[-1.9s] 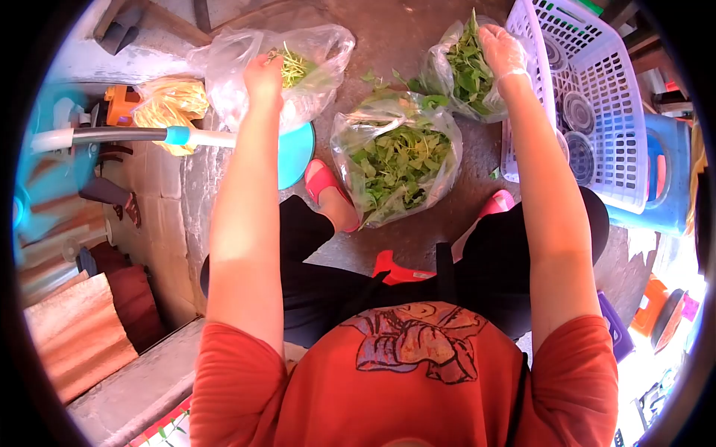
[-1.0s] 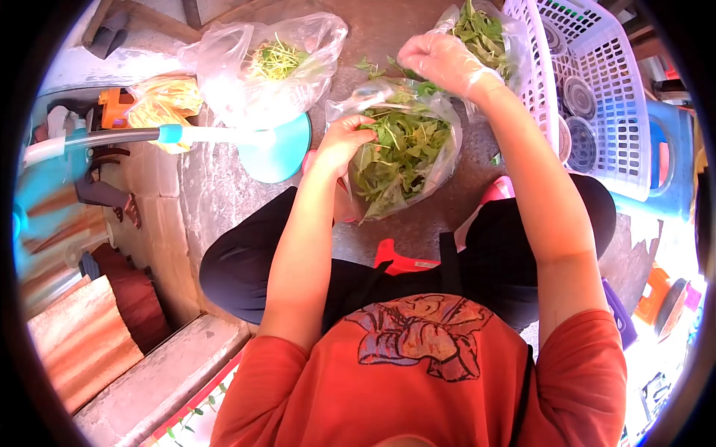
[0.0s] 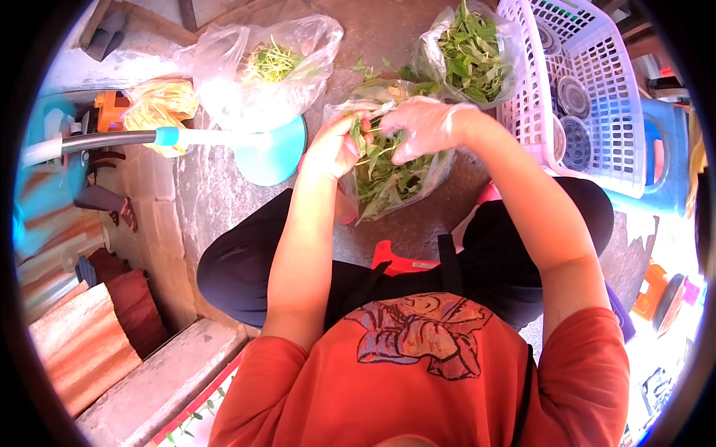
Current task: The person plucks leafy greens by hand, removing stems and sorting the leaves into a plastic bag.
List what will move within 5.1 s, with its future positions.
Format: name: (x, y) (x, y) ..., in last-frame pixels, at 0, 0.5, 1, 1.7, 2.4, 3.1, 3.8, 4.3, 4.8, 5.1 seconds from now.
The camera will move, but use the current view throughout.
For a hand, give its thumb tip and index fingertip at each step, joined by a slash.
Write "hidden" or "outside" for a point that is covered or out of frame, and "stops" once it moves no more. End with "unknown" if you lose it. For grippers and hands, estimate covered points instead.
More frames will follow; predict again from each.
handful of green leaves: (371, 132) (403, 117) (406, 114) (412, 103) (410, 117) (445, 98) (437, 127) (419, 128) (413, 126) (419, 99)
small bunch of green stems: hidden hidden hidden (371, 105) (332, 102) (386, 132) (365, 116) (381, 112) (375, 110) (383, 113)
left hand: (356, 113)/(366, 113) (360, 111)/(351, 100) (385, 113)/(385, 115) (369, 105)/(373, 107) (335, 101)/(339, 101) (399, 133)/(399, 133) (359, 105)/(360, 98) (396, 111)/(371, 102) (378, 114)/(374, 109) (383, 116)/(380, 116)
right hand: (404, 148)/(391, 134) (416, 116)/(419, 119) (401, 98)/(404, 93) (401, 72)/(406, 77) (392, 100)/(395, 106) (423, 68)/(425, 68) (392, 111)/(391, 113) (388, 89)/(385, 95) (387, 104)/(388, 106) (420, 80)/(417, 72)

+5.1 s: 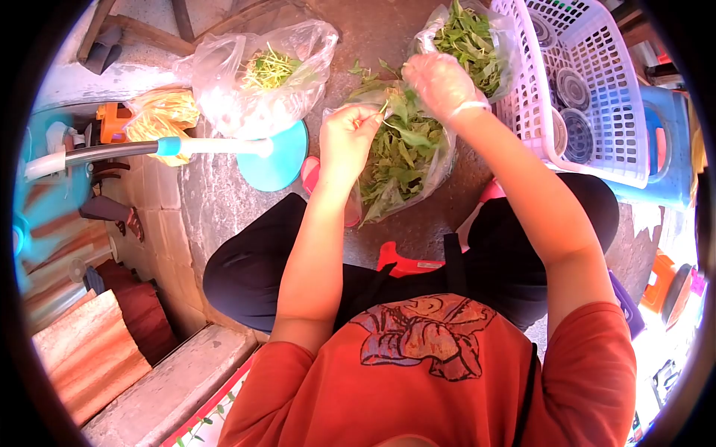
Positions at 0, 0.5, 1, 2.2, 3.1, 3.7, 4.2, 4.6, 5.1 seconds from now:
handful of green leaves: (415, 98) (407, 122) (393, 133) (430, 95) (434, 72) (422, 99) (419, 124) (409, 132) (460, 46)
small bunch of green stems: (379, 114) (368, 111) (360, 97) (385, 152) (379, 132) (363, 134) (375, 138) (369, 116) (358, 117)
left hand: (379, 117)/(376, 118) (369, 115)/(370, 112) (361, 99)/(362, 99) (398, 148)/(393, 149) (388, 140)/(393, 133) (374, 138)/(374, 133) (388, 146)/(389, 130) (373, 113)/(373, 115) (359, 112)/(362, 116)
right hand: (415, 79)/(411, 72) (381, 96)/(385, 95) (369, 114)/(372, 115) (410, 58)/(410, 63) (425, 37)/(420, 49) (394, 79)/(397, 74) (387, 114)/(388, 106) (386, 126)/(386, 113) (447, 36)/(448, 35)

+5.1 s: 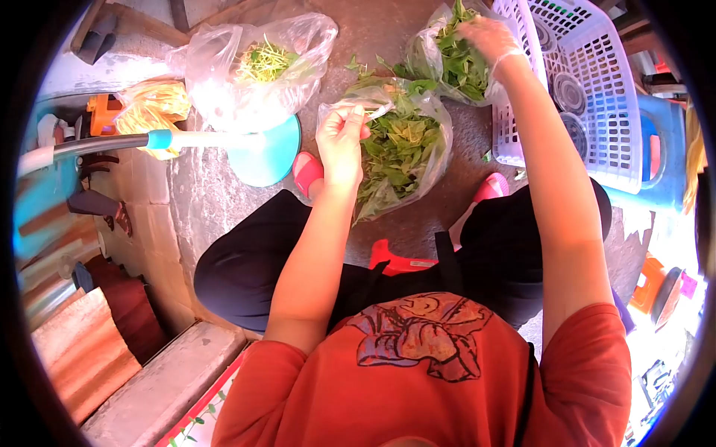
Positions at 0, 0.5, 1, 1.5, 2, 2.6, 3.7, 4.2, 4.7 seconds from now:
large clear plastic bag of leafy greens: (390, 148) (390, 148) (390, 148) (377, 139) (375, 141) (381, 148) stops
small bunch of green stems: (358, 114) (263, 51) hidden hidden hidden hidden hidden hidden hidden
handful of green leaves: hidden hidden hidden hidden hidden hidden (398, 131) (418, 98) (396, 118)
left hand: (359, 108)/(362, 112) (257, 43)/(254, 42) (375, 134)/(375, 125) (351, 91)/(349, 66) (362, 123)/(362, 106) (361, 134)/(360, 119) (369, 141)/(370, 137) (363, 131)/(358, 119) (354, 116)/(360, 114)
right hand: (451, 36)/(452, 35) (479, 18)/(481, 15) (401, 123)/(409, 120) (370, 173)/(364, 155) (400, 129)/(401, 123) (413, 110)/(417, 104) (418, 103)/(414, 87) (410, 90)/(408, 84) (382, 110)/(378, 100)

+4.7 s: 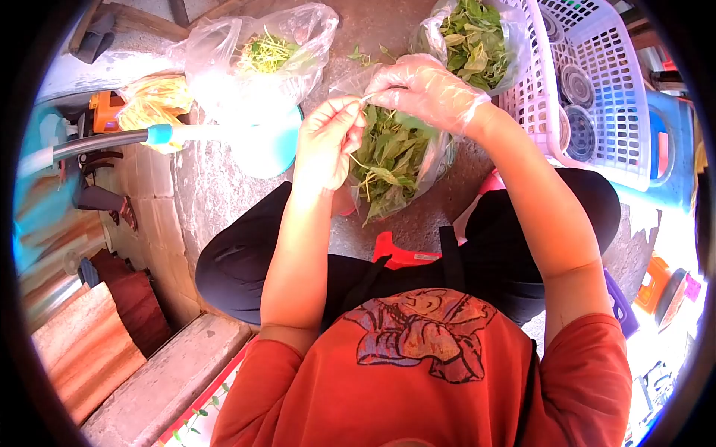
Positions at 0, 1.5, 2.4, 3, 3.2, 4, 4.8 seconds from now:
handful of green leaves: (397, 107) (394, 110) (397, 130) (398, 134) (405, 147) (404, 131) (481, 26)
small bunch of green stems: (358, 112) (352, 145) (353, 136) (343, 134) (341, 135) (352, 121) (317, 111)
left hand: (353, 106)/(360, 104) (354, 154)/(352, 147) (359, 138)/(361, 145) (348, 124)/(356, 131) (340, 123)/(349, 130) (356, 122)/(362, 135) (315, 104)/(333, 107)
right hand: (383, 99)/(378, 89) (377, 89)/(383, 90) (374, 128)/(376, 118) (360, 116)/(370, 120) (365, 120)/(369, 123) (366, 126)/(376, 121) outside/(490, 7)

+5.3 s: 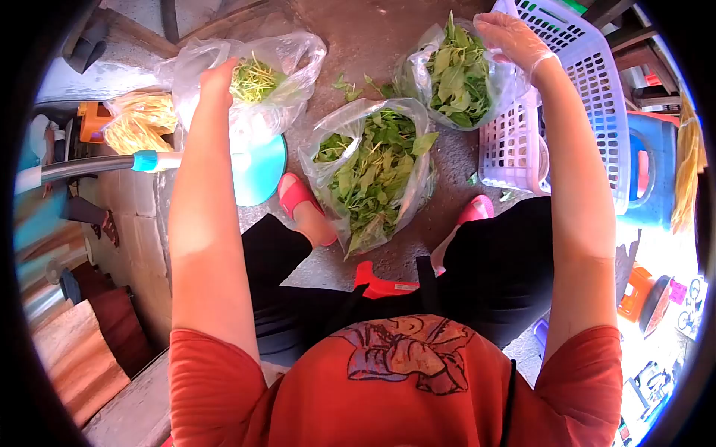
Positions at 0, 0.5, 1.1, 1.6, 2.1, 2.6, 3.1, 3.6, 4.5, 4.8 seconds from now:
handful of green leaves: hidden hidden (368, 191) (380, 163) (368, 175) (397, 149) (375, 179) (373, 180) (444, 97) (426, 119)
small bunch of green stems: hidden hidden hidden hidden (340, 187) (353, 183) (339, 166) (339, 171) (389, 162) (353, 174)
left hand: (232, 56)/(219, 65) (340, 146)/(343, 136) (351, 173)/(357, 173) (341, 179)/(350, 184) (336, 179)/(349, 185) (346, 174)/(354, 180) (331, 167)/(338, 168) (334, 166)/(340, 167) (388, 165)/(386, 156) (366, 175)/(360, 171)
right hand: (478, 26)/(478, 22) (384, 147)/(385, 145) (377, 200)/(368, 183) (400, 170)/(392, 156) (368, 171)/(358, 162) (388, 124)/(389, 128) (352, 160)/(353, 164) (347, 179)/(349, 180) (441, 56)/(433, 69) (410, 79)/(409, 88)

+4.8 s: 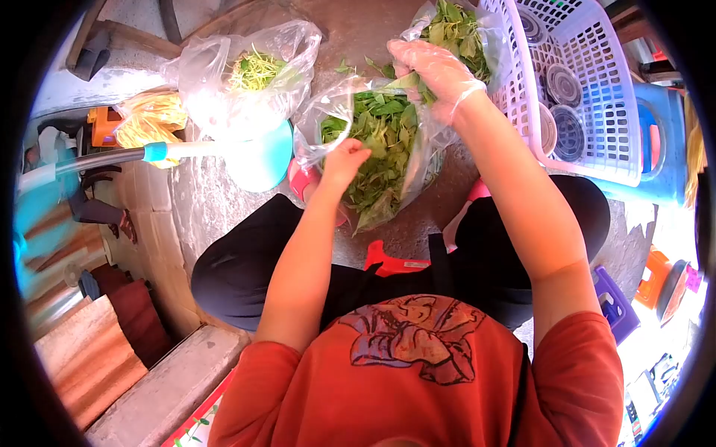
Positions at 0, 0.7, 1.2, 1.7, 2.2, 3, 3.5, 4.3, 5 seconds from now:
handful of green leaves: (414, 85) (395, 139) (378, 152) (388, 136) (401, 106) (387, 135) (382, 120) (391, 99) (417, 67)
small bunch of green stems: (356, 151) (343, 140) (332, 130) (313, 126) (336, 140) (349, 131) (341, 133) (284, 131) hidden
left hand: (369, 151)/(363, 148) (350, 143)/(345, 137) (333, 125)/(336, 126) (300, 121)/(305, 119) (336, 129)/(343, 128) (362, 131)/(363, 132) (338, 127)/(345, 131) (267, 102)/(268, 110) (393, 144)/(399, 132)
right hand: (393, 49)/(394, 58) (363, 126)/(371, 117) (353, 136)/(358, 134) (370, 111)/(370, 118) (392, 68)/(403, 86) (361, 117)/(357, 107) (366, 98)/(372, 87) (387, 79)/(391, 65) (412, 43)/(413, 35)

